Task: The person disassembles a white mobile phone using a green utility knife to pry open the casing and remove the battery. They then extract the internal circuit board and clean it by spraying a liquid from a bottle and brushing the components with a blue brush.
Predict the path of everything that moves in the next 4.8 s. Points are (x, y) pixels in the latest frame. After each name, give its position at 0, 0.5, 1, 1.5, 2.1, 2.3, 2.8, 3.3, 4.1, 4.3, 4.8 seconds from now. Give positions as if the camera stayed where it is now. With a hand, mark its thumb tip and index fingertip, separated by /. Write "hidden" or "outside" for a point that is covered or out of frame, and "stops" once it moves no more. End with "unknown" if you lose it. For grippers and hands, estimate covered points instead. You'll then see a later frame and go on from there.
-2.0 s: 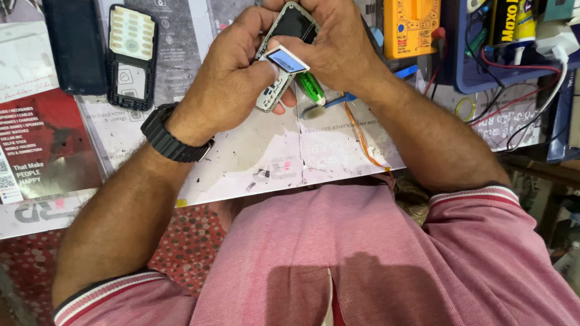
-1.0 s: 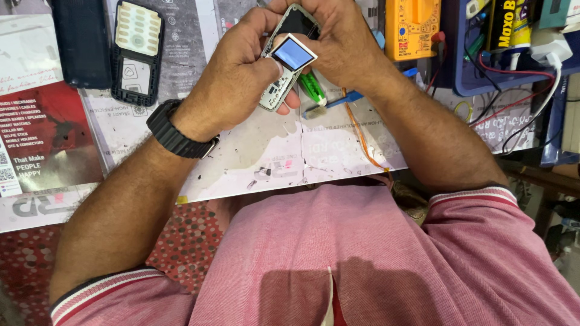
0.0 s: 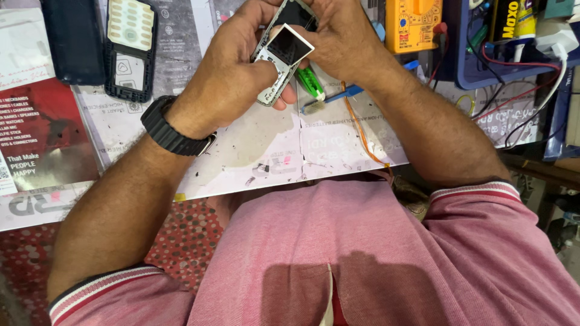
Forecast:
white mobile phone body: (283, 51) (281, 52) (282, 50) (284, 50) (293, 53) (292, 53) (290, 51) (279, 31) (275, 9) (248, 32) (182, 13)
green utility knife: (310, 81) (310, 81) (310, 81) (310, 81) (310, 81) (310, 81) (310, 81) (310, 81) (310, 81) (310, 81) (291, 65)
left hand: (271, 69)/(292, 26) (280, 73)/(291, 26) (281, 74)/(290, 21) (279, 72)/(290, 21) (272, 86)/(304, 24) (271, 85)/(304, 23) (276, 79)/(302, 19) (267, 59)/outside (284, 39)/outside (259, 21)/outside outside
right hand: (274, 32)/(278, 16) (274, 29)/(283, 23) (271, 30)/(262, 4) (273, 33)/(264, 8) (279, 30)/(276, 20) (278, 32)/(272, 19) (277, 34)/(270, 15) outside outside (311, 11)/(310, 4) (282, 50)/(288, 22)

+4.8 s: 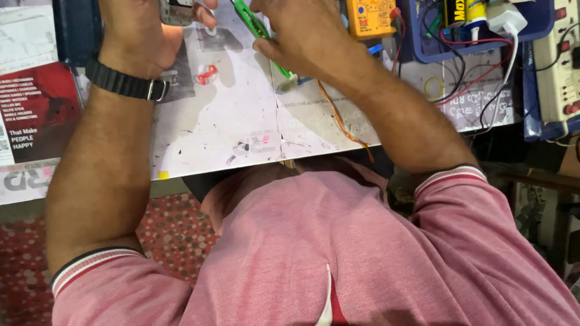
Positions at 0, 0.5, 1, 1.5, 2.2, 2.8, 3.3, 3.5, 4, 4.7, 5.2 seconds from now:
white mobile phone body: (179, 11) outside outside outside outside outside (195, 0) (203, 3) outside (264, 27) (269, 31)
green utility knife: (260, 36) outside outside outside outside outside (277, 21) stops
black and white phone battery: (181, 3) outside outside (218, 11) (220, 16) (240, 58) (255, 89) stops
left hand: outside outside outside outside outside outside outside outside (254, 6)/outside (261, 46)/(262, 8) (264, 56)/(261, 17)
right hand: (262, 42)/(266, 19) (288, 1)/outside outside outside outside outside (297, 22)/(285, 21) (293, 5)/(286, 3) (279, 21)/(279, 12) (283, 14)/outside (288, 17)/(282, 12)

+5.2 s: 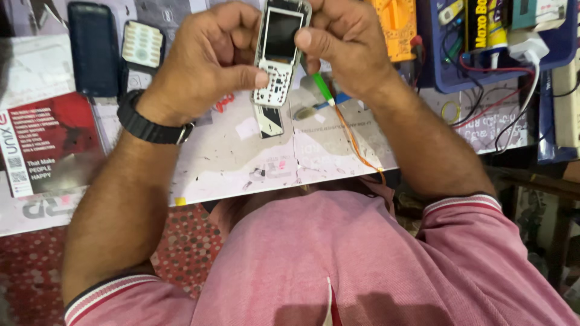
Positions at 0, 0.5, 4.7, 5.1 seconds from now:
white mobile phone body: (280, 52) (268, 40) hidden (235, 51)
black and white phone battery: (269, 121) (269, 121) (281, 95) (297, 80)
left hand: (274, 80)/(273, 37) (254, 46)/(242, 38) unknown
right hand: (302, 37)/(294, 28) (297, 51)/(297, 38) (297, 82)/(290, 66) (298, 49)/(287, 54)

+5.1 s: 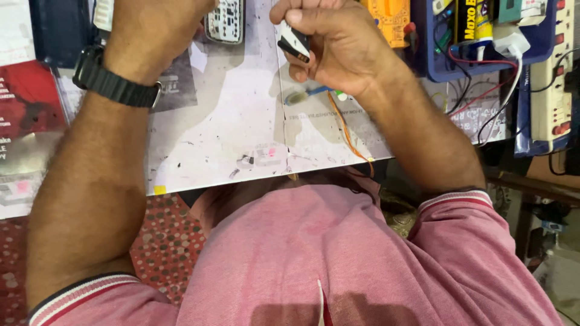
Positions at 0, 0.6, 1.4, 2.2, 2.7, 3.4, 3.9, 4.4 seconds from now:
white mobile phone body: (225, 18) outside outside (252, 4) (241, 11) (227, 19) stops
green utility knife: (340, 93) (340, 93) (340, 93) (340, 93) (340, 93) (340, 93) (328, 23) (307, 11)
black and white phone battery: (295, 43) (288, 56) stops
left hand: outside/(206, 10) outside (254, 16)/outside (251, 25)/outside unknown
right hand: (294, 15)/(282, 20) (288, 33)/(284, 13) (273, 16)/(267, 5) (277, 20)/(273, 7) unknown

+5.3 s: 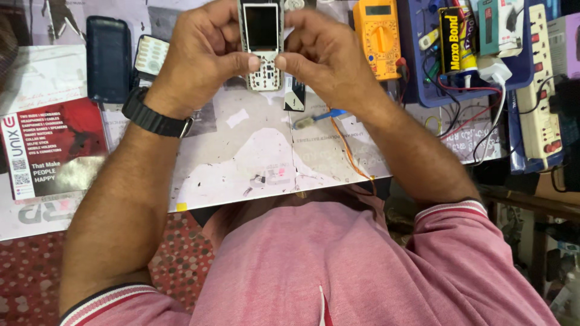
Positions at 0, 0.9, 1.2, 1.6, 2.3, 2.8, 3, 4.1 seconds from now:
white mobile phone body: (262, 43) (268, 44) (268, 43) (271, 44) (276, 51) stops
left hand: (262, 63)/(265, 26) (266, 63)/(269, 27) (260, 58)/(267, 25) (264, 62)/(270, 23) (270, 73)/(274, 31) (272, 77)/(276, 38) (270, 77)/(276, 38) (271, 72)/(275, 38)
right hand: (278, 60)/(278, 28) (288, 58)/(299, 46) (288, 70)/(294, 66) (285, 63)/(302, 38) (287, 73)/(314, 27) (286, 76)/(314, 30) (286, 75)/(313, 31) (285, 68)/(299, 28)

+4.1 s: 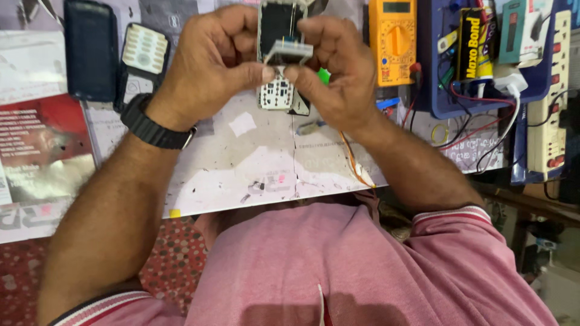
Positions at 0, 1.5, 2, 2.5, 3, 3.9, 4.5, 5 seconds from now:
white mobile phone body: (279, 54) (243, 45) (232, 24) (235, 28) (235, 32) (219, 9) (224, 13) (237, 6)
green utility knife: (324, 76) (305, 58) (350, 64) (338, 82) (329, 84) (322, 62) (343, 51) (346, 76)
left hand: (274, 74)/(280, 36) (229, 16)/(230, 14) (227, 5)/outside (244, 31)/(253, 8) (247, 34)/(253, 11) outside outside outside
right hand: (289, 70)/(308, 25) (305, 69)/(318, 61) (337, 55)/(326, 21) (303, 66)/(307, 44) (295, 69)/(296, 48) (283, 58)/(277, 38) (293, 47)/(278, 36) (298, 77)/(304, 52)

